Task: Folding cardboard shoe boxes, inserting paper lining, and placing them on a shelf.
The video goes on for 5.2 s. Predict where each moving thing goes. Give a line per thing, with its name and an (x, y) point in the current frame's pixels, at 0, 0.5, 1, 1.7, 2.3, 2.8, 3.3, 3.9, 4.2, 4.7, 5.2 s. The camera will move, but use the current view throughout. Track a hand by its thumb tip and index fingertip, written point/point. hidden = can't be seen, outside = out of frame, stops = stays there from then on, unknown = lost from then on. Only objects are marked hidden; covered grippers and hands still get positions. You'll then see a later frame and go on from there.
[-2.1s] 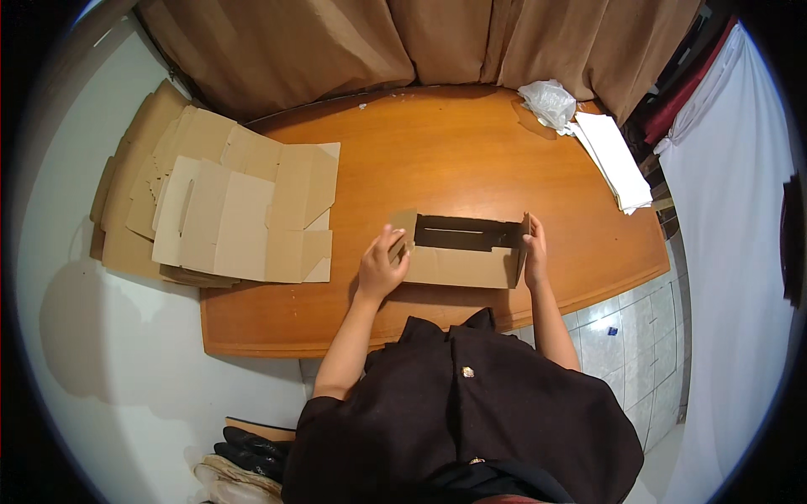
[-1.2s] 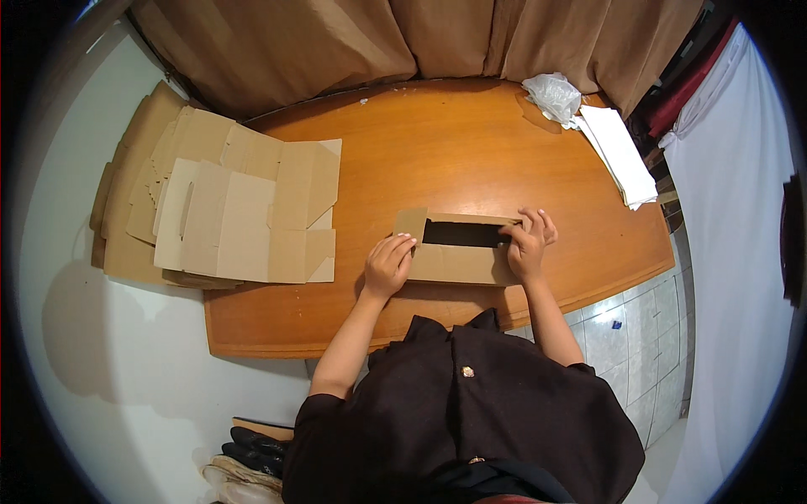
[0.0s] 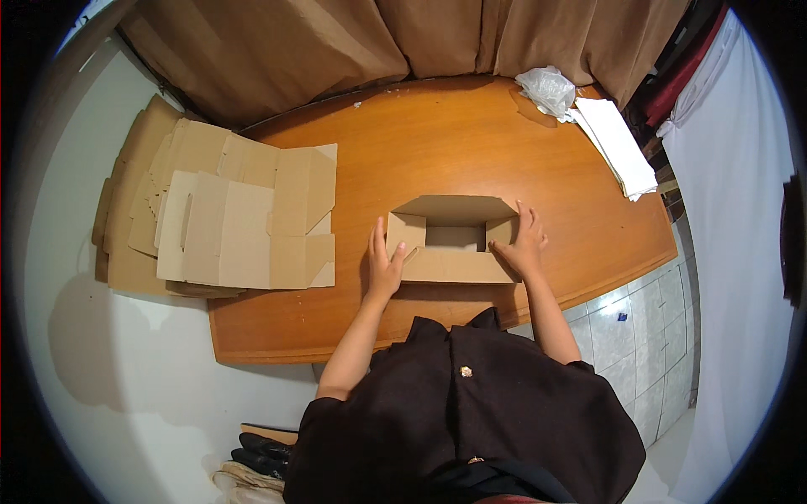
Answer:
brown cardboard shoe box: (454, 243) (454, 252) (462, 249) (486, 218) (509, 205) (553, 183) stops
white lining paper sheet: (617, 146) (617, 146) (617, 146) (617, 146) (617, 146) (617, 146) (615, 147) (625, 159) (608, 180) (569, 193) (568, 194)
left hand: (403, 244)/(387, 220) (417, 250)/(389, 232) (388, 216)/(402, 232) (436, 260)/(423, 225) (474, 248)/(459, 223) (506, 230)/(500, 207) (523, 226)/(522, 211) (551, 212)/(548, 202) (566, 198)/(556, 201) (536, 224)/(526, 224) (568, 209)/(576, 198)
right hand: (495, 244)/(520, 206) (499, 242)/(512, 235) (538, 222)/(521, 233) (553, 246)/(559, 226) (566, 243)/(570, 220) (596, 207)/(598, 195) (617, 199)/(622, 188) (624, 188)/(621, 187) (594, 225)/(593, 221) (591, 230)/(586, 219) (614, 195)/(608, 187)

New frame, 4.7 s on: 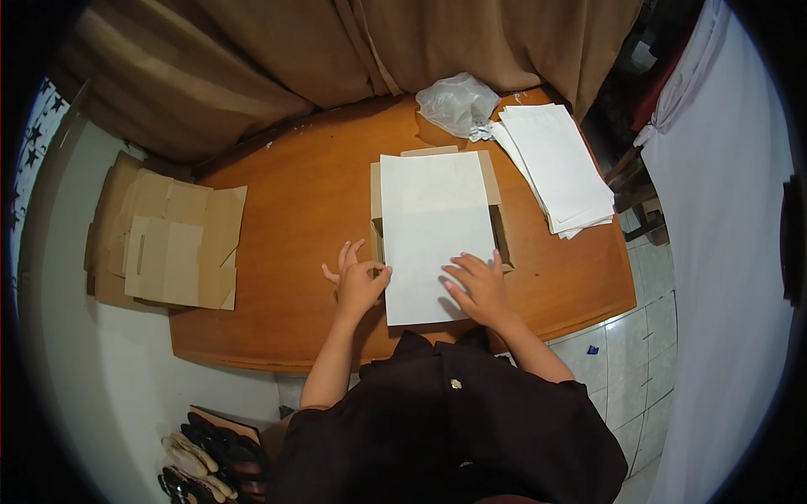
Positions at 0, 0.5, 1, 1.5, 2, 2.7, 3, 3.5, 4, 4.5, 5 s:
brown cardboard shoe box: (497, 227) (497, 227) (497, 227) (497, 227) (497, 227) (497, 227) (497, 227) (497, 227) (420, 222) (434, 240) (440, 255)
white lining paper sheet: (436, 237) (436, 237) (448, 265) (438, 251) (430, 249) (431, 249) (429, 249) (435, 251) (429, 253) (429, 253) hidden
small silica gel packet: hidden hidden hidden hidden hidden (491, 153) (499, 158) (484, 181) (428, 251) (428, 251) hidden
left hand: (390, 273)/(383, 270) (432, 257)/(450, 241) (444, 268)/(460, 256) (421, 291)/(427, 279) (414, 288)/(414, 286) (403, 275)/(399, 275) (405, 278)/(403, 276) (396, 239)/(394, 227) (395, 277)/(380, 253) (399, 279)/(366, 251) (414, 278)/(358, 241)
right hand: (448, 287)/(448, 271) (494, 241)/(493, 229) (517, 182)/(517, 177) (484, 162)/(480, 146) (485, 163)/(486, 157) (493, 158)/(494, 155) (505, 156)/(505, 157) (488, 180)/(488, 180) (458, 203)/(475, 174) (515, 188)/(511, 175) (495, 262)/(509, 235)

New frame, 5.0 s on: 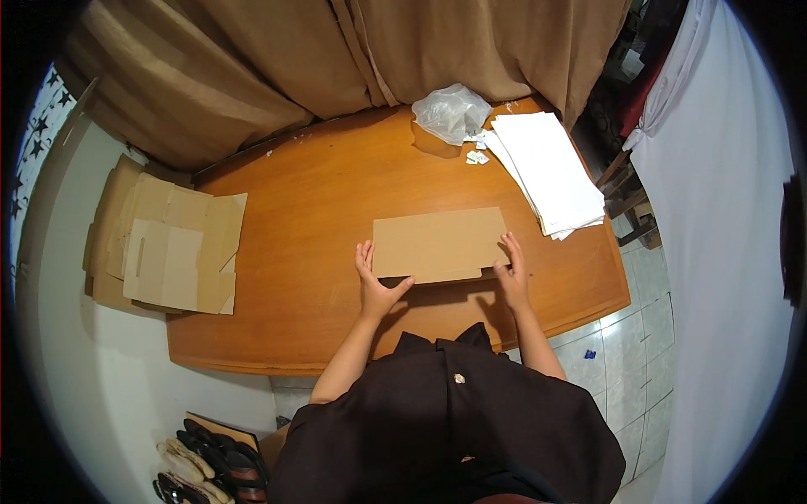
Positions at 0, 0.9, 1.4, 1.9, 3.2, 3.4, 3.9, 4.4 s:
brown cardboard shoe box: (440, 246) (442, 249) (388, 281) (363, 293) hidden hidden hidden hidden
left hand: (413, 279)/(358, 243) (407, 287)/(404, 269) (324, 298)/(304, 289) (369, 339)/(352, 321) outside unknown
right hand: (491, 263)/(504, 237) (480, 285)/(485, 262) (465, 303)/(472, 277) (417, 318)/(413, 291) outside unknown

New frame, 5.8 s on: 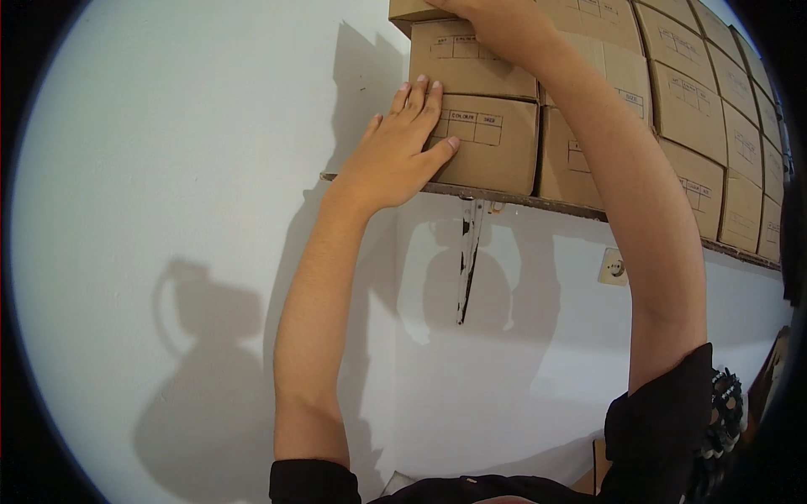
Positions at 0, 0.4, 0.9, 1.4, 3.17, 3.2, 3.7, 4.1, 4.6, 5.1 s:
brown cardboard shoe box: (422, 10) (431, 5) outside outside hidden hidden hidden hidden hidden hidden
left hand: (450, 139)/(428, 87) (445, 136)/(426, 84) (332, 380)/(268, 325) outside/(484, 495) unknown
right hand: (462, 20)/outside (458, 32)/outside (639, 276)/(630, 209) (677, 493)/(692, 476) unknown

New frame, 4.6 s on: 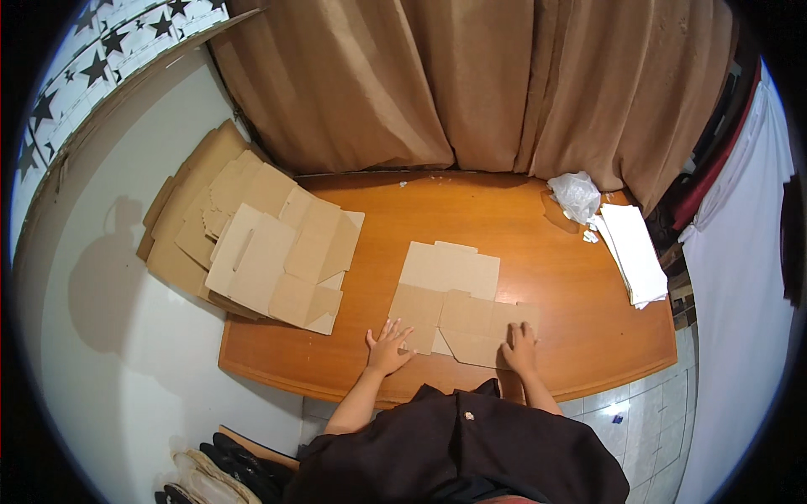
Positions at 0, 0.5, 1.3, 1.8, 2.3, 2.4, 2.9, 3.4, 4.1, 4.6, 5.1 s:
brown cardboard shoe box: (459, 309) (475, 307) (497, 307) (520, 299) (522, 299) (526, 301) (517, 329) (540, 340) (497, 344) (499, 330) (509, 322)
left hand: (412, 351)/(411, 330) (429, 351)/(399, 315) (441, 353)/(418, 318) (438, 337)/(428, 313) (475, 337)/(477, 314) (479, 335)/(485, 319) (467, 287)/(468, 287) (483, 336)/(487, 332) (454, 286)/(447, 275) (462, 312)/(457, 281) (423, 293)/(427, 274)
right hand: (506, 346)/(514, 326) (524, 363)/(532, 347) (558, 353)/(559, 345) (578, 332)/(584, 325) (573, 337)/(581, 328) (575, 339)/(583, 330) (575, 359)/(577, 343) (573, 313)/(562, 305) (541, 342)/(533, 350) (554, 335)/(547, 337) (556, 335)/(572, 317)

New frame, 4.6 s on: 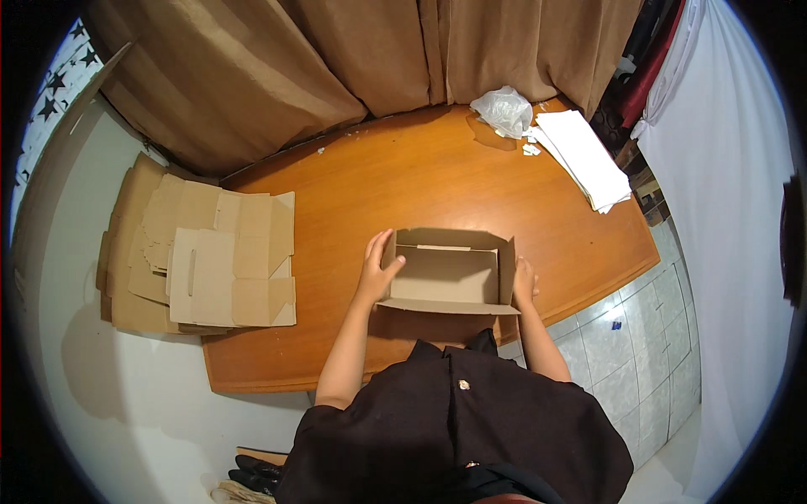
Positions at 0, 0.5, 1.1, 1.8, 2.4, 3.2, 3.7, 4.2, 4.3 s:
brown cardboard shoe box: (448, 272) (447, 262) (450, 261) (451, 261) (452, 258) (449, 264) (446, 228) (446, 240) (445, 241)
left hand: (407, 262)/(395, 231) (364, 252)/(364, 232) (395, 270)/(365, 237) (419, 285)/(416, 265) (405, 260)/(386, 235) (402, 237)/(378, 234) (373, 237)/(372, 225) (397, 278)/(385, 254) (396, 277)/(381, 252)
right hand: (521, 260)/(516, 263) (518, 261)/(530, 239) (522, 258)/(529, 242) (500, 267)/(498, 258) (528, 247)/(520, 236) (507, 242)/(515, 241) (529, 232)/(521, 244) (504, 275)/(505, 262) (499, 281)/(502, 265)

